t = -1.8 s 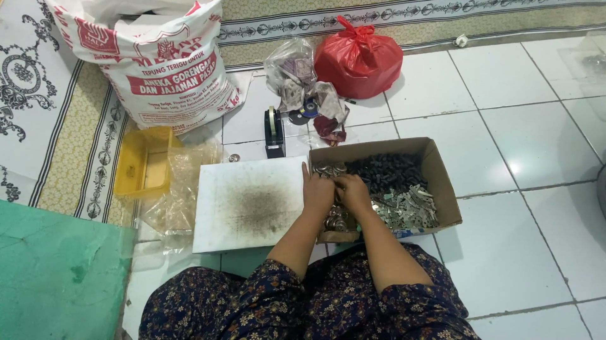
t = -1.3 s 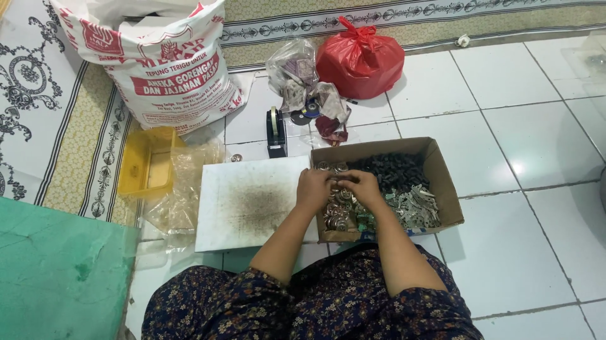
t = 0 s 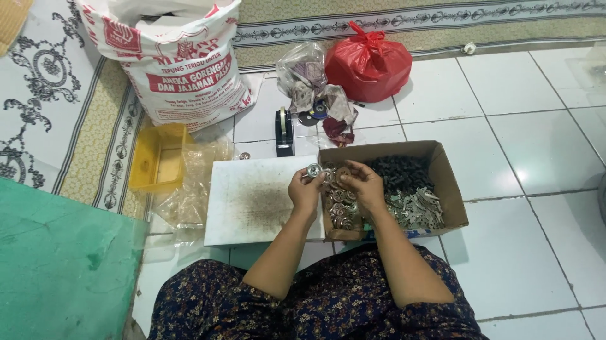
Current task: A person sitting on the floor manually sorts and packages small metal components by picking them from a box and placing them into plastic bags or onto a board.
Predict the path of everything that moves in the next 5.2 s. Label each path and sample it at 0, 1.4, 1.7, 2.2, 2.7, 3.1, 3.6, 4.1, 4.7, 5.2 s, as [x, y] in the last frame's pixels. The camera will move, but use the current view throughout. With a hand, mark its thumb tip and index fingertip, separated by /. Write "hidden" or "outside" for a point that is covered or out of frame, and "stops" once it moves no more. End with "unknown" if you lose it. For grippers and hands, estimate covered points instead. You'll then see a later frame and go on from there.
bunch of round metal discs: [322, 174] [286, 197] [286, 197] [286, 197] [286, 197] [286, 197] [286, 197] hidden hidden hidden
bunch of round metal discs: hidden hidden hidden hidden [351, 185] [352, 179] [351, 180] [294, 196] [276, 197] [281, 196]
left hand: [324, 174]/[312, 169] [267, 189]/[262, 182] [281, 184]/[274, 174] [342, 194]/[344, 195] [345, 192]/[342, 191] [352, 177]/[351, 175] [348, 181]/[342, 174] [297, 199]/[290, 190] [278, 199]/[273, 192] [262, 195]/[259, 180]
right hand: [338, 178]/[346, 162] [332, 176]/[329, 166] [357, 186]/[357, 175] [352, 201]/[350, 183] [356, 195]/[354, 179] [358, 183]/[362, 173] [356, 187]/[359, 173] [305, 203]/[307, 193] [292, 201]/[297, 196] [303, 196]/[301, 182]

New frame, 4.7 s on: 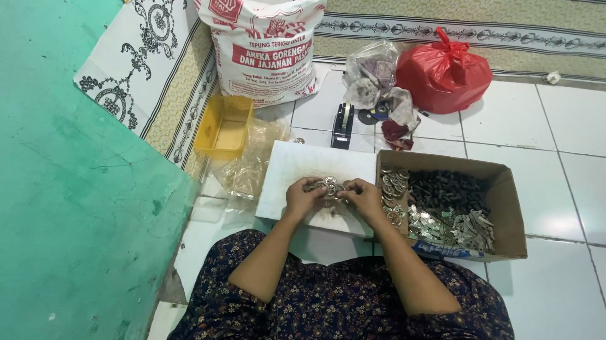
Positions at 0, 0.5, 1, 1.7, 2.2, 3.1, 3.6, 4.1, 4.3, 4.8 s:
bunch of round metal discs: hidden hidden hidden hidden hidden [396, 190] [349, 188] [330, 183] stops
left hand: [327, 190]/[322, 182] [314, 183]/[314, 167] [336, 186]/[339, 173] [387, 214]/[386, 211] [389, 216]/[387, 217] [394, 194]/[384, 185] [344, 191]/[339, 185] [323, 189]/[319, 181] [312, 184]/[310, 174] [371, 203]/[375, 197]
right hand: [338, 196]/[344, 192] [351, 194]/[352, 179] [384, 186]/[384, 171] [404, 223]/[401, 203] [395, 223]/[395, 216] [405, 194]/[409, 185] [354, 192]/[357, 184] [337, 192]/[339, 181] [343, 193]/[342, 179] [407, 206]/[407, 195]

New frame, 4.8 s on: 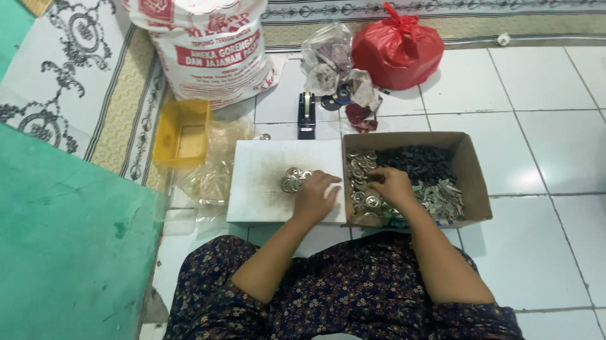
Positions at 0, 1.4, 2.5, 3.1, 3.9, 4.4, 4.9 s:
bunch of round metal discs: hidden [378, 183] [371, 175] [312, 174] [295, 174] stops
left hand: [335, 189]/[339, 182] [363, 192]/[364, 182] [371, 182]/[359, 176] [308, 181]/[304, 175] [270, 174]/[268, 167] [342, 184]/[343, 176] [357, 180]/[357, 180]
right hand: [372, 186]/[371, 175] [378, 189]/[381, 181] [381, 174]/[384, 168] [317, 178]/[322, 168] [314, 173]/[314, 162] [375, 179]/[375, 169] [369, 196]/[365, 185]

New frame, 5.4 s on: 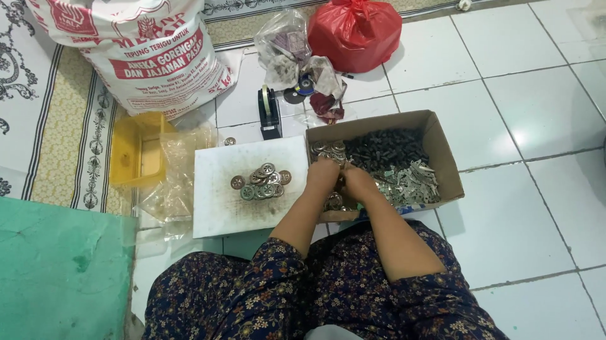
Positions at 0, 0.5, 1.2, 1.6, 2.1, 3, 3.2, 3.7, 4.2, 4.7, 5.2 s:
bunch of round metal discs: hidden [338, 166] [328, 169] [319, 171] [297, 181] [262, 179] stops
left hand: [326, 171]/[327, 173] [329, 169]/[331, 159] [324, 166]/[321, 161] [316, 172]/[311, 163] [294, 184]/[286, 172] [243, 180]/[241, 173] [249, 178]/[246, 169] [337, 183]/[340, 175] [334, 163]/[337, 143] [331, 157]/[331, 157] [334, 165]/[333, 149]
right hand: [343, 189]/[340, 179] [350, 172]/[352, 171] [340, 199]/[330, 171] [341, 196]/[339, 183] [313, 177]/[315, 169] [279, 174]/[277, 166] [305, 165]/[304, 157] [353, 175]/[352, 164] [344, 174]/[342, 146] [343, 166]/[341, 153] [347, 163]/[345, 156]

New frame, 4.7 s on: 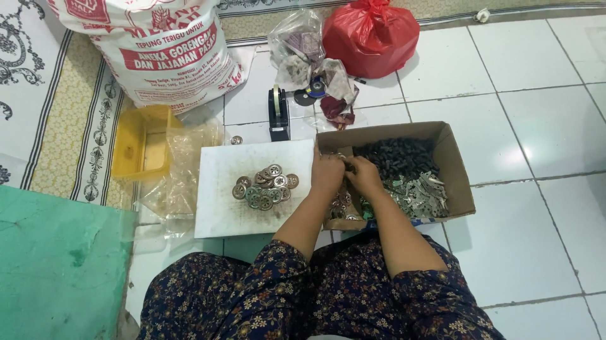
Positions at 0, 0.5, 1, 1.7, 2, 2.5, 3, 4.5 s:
bunch of round metal discs: [345, 163] [343, 167] [340, 175] [293, 186] [271, 192] [261, 186] stops
left hand: [335, 166]/[335, 165] [338, 174]/[338, 158] [336, 175]/[337, 169] [291, 188]/[285, 182] [275, 196]/[268, 189] [256, 186]/[252, 179] [244, 188]/[242, 180] [340, 185]/[336, 175]
right hand: [346, 175]/[344, 161] [351, 172]/[349, 164] [345, 177]/[345, 167] [306, 193]/[304, 178] [281, 195]/[281, 183] [267, 185]/[269, 173] [301, 174]/[300, 162] [356, 182]/[353, 171]

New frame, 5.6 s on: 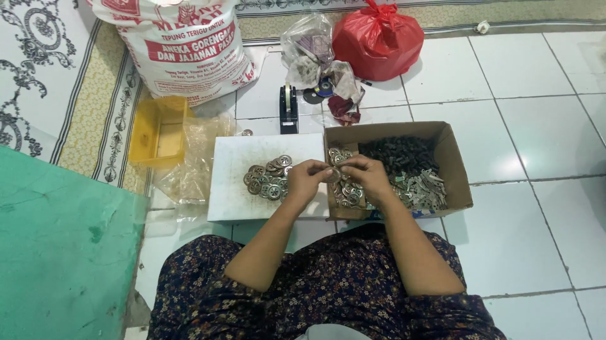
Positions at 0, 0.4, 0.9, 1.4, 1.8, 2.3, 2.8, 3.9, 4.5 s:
bunch of round metal discs: [335, 172] [294, 176] [270, 178] [273, 182] [273, 182] [273, 182] [273, 182] [273, 182] hidden
bunch of round metal discs: hidden hidden hidden hidden hidden [364, 182] [359, 180] [346, 172] [286, 171]
left hand: [333, 174]/[328, 169] [290, 176]/[287, 169] [266, 176]/[265, 168] [254, 174]/[250, 162] [328, 177]/[329, 169] [351, 187]/[351, 182] [348, 181]/[348, 182] [334, 176]/[336, 166] [279, 179]/[274, 171]
right hand: [341, 171]/[342, 164] [305, 175]/[305, 162] [284, 172]/[278, 163] [310, 169]/[309, 155] [372, 171]/[371, 159] [363, 190]/[361, 175] [360, 186]/[359, 180] [354, 172]/[357, 166] [292, 171]/[294, 163]

